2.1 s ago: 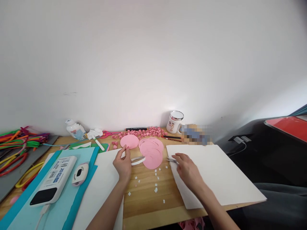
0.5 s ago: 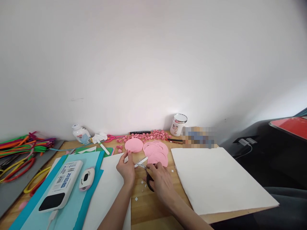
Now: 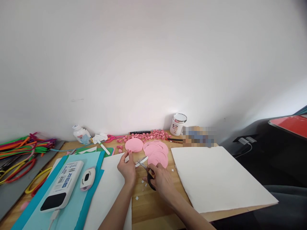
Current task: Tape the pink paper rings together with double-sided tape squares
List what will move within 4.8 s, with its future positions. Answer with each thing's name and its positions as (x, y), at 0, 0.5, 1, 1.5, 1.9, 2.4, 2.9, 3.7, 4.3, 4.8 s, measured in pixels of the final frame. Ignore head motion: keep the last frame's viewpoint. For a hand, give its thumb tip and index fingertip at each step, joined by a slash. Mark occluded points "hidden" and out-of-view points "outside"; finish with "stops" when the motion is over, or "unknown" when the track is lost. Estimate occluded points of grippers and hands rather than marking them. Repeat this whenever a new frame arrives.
black-handled scissors: (148, 172) (173, 160) (190, 169) (181, 164) (180, 164) (191, 167) stops
roll of double-sided tape: (141, 162) (143, 162) (148, 167) stops
small rolled pink paper flower: (129, 151) (133, 150) (146, 155) (147, 155) (148, 155) stops
left hand: (131, 152)/(129, 150) (136, 153)/(135, 149) (148, 159)/(150, 154) (148, 159)/(149, 154) (150, 158)/(150, 154) (149, 156)/(150, 154) (150, 157)/(151, 155) (150, 158)/(152, 155) (151, 158)/(153, 157) (149, 157)/(151, 155)
right hand: (146, 177)/(148, 172) (172, 165)/(171, 161) (190, 164)/(185, 162) (183, 162)/(181, 164) (183, 160)/(182, 164) (169, 157)/(168, 159) (153, 159)/(154, 155) (154, 157)/(154, 159) (155, 157)/(154, 161) (155, 154)/(154, 157)

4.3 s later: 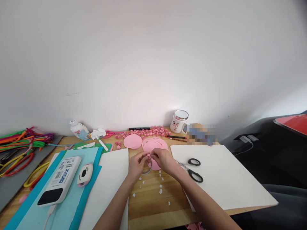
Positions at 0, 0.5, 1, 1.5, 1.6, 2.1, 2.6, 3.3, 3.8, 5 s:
right hand: (153, 155)/(152, 159) (153, 152)/(152, 156) (152, 155)/(150, 158) (153, 157)/(151, 160) (152, 156)/(151, 160) (150, 155)/(150, 153) (151, 154)/(152, 151) (152, 157)/(152, 161) (152, 158)/(153, 162) (158, 168)/(157, 166)

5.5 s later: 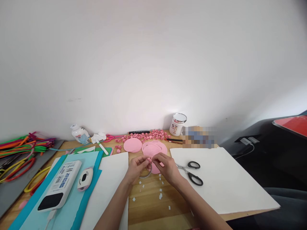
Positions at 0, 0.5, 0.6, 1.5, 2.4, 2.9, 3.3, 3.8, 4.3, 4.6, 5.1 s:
small rolled pink paper flower: (150, 159) (149, 159) (150, 159) (150, 160) (149, 159) (149, 160) (148, 159) (155, 150) (166, 139) hidden hidden
pink paper spiral ring: (156, 167) (156, 167) (156, 167) (156, 167) (156, 167) (156, 167) (156, 167) (156, 167) (156, 167) (156, 167) (155, 160)
left hand: (150, 161)/(152, 160) (151, 162)/(153, 161) (150, 162)/(153, 161) (152, 162)/(153, 159) (151, 160)/(151, 157) (151, 161)/(152, 160) (149, 158)/(151, 161) (149, 158)/(150, 159) (146, 157)/(147, 156) (143, 162)/(146, 155) (135, 166)/(143, 155)
right hand: (154, 160)/(151, 163) (153, 160)/(150, 158) (153, 160)/(151, 156) (153, 163)/(149, 161) (152, 162)/(147, 158) (152, 161)/(149, 161) (153, 161)/(148, 161) (158, 151)/(156, 152) (166, 140)/(165, 141) (164, 146)/(163, 143) (159, 163)/(157, 156)

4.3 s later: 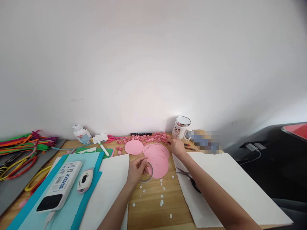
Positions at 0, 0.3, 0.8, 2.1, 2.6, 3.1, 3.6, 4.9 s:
roll of double-sided tape: (146, 172) (146, 172) (142, 176) stops
pink paper spiral ring: (158, 167) (158, 167) (158, 167) (160, 173) (156, 176) (150, 168) (156, 166) (166, 181)
left hand: (147, 160)/(149, 159) (145, 165)/(148, 158) (136, 169)/(144, 157) (151, 170)/(149, 156) (148, 166)/(147, 150) (147, 160)/(144, 149) (147, 160)/(147, 156) (147, 160)/(147, 157)
right hand: (168, 143)/(167, 144) (166, 149)/(165, 146) (161, 167)/(158, 159) (159, 157)/(159, 153) (153, 159)/(152, 152) (153, 163)/(152, 157) (153, 164)/(150, 159) (156, 166)/(153, 159)

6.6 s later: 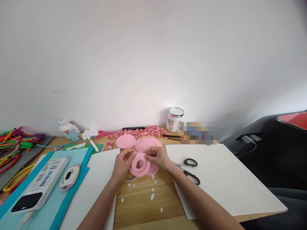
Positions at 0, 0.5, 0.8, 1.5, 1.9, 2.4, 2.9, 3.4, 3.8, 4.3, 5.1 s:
pink paper spiral ring: (140, 164) (140, 167) (140, 169) (145, 170) (141, 169) (139, 171) stops
left hand: (137, 153)/(137, 153) (139, 155)/(139, 155) (142, 156)/(141, 156) (143, 157)/(143, 157) (142, 156)/(141, 159) (142, 156)/(141, 161) (141, 156)/(141, 159) (142, 156)/(141, 159) (144, 159)/(143, 158) (143, 157)/(143, 157) (144, 158)/(142, 162)
right hand: (144, 157)/(143, 154) (143, 157)/(142, 155) (142, 155)/(142, 156) (143, 154)/(143, 156) (145, 151)/(139, 156) (143, 160)/(141, 158) (145, 155)/(141, 157) (145, 154)/(143, 156) (145, 157)/(148, 157) (147, 151)/(144, 153) (147, 159)/(150, 152)

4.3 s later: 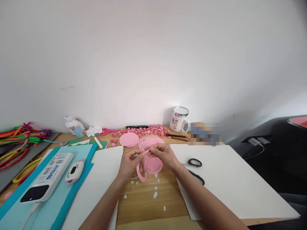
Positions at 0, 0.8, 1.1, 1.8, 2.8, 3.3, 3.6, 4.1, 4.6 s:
pink paper spiral ring: (143, 167) (143, 169) (144, 169) (146, 179) (145, 169) (146, 166) (148, 165) (147, 164) (146, 162)
left hand: (146, 154)/(147, 154) (148, 156)/(146, 159) (148, 156)/(147, 159) (151, 165)/(147, 169) (147, 155)/(147, 160) (146, 154)/(148, 152) (146, 154)/(148, 153) (145, 153)/(148, 154) (147, 156)/(146, 149)
right hand: (151, 149)/(148, 151) (150, 157)/(154, 150) (150, 159)/(154, 151) (146, 177)/(147, 161) (146, 157)/(146, 156) (150, 151)/(151, 151) (151, 150)/(154, 148) (150, 154)/(153, 151) (152, 153)/(153, 150)

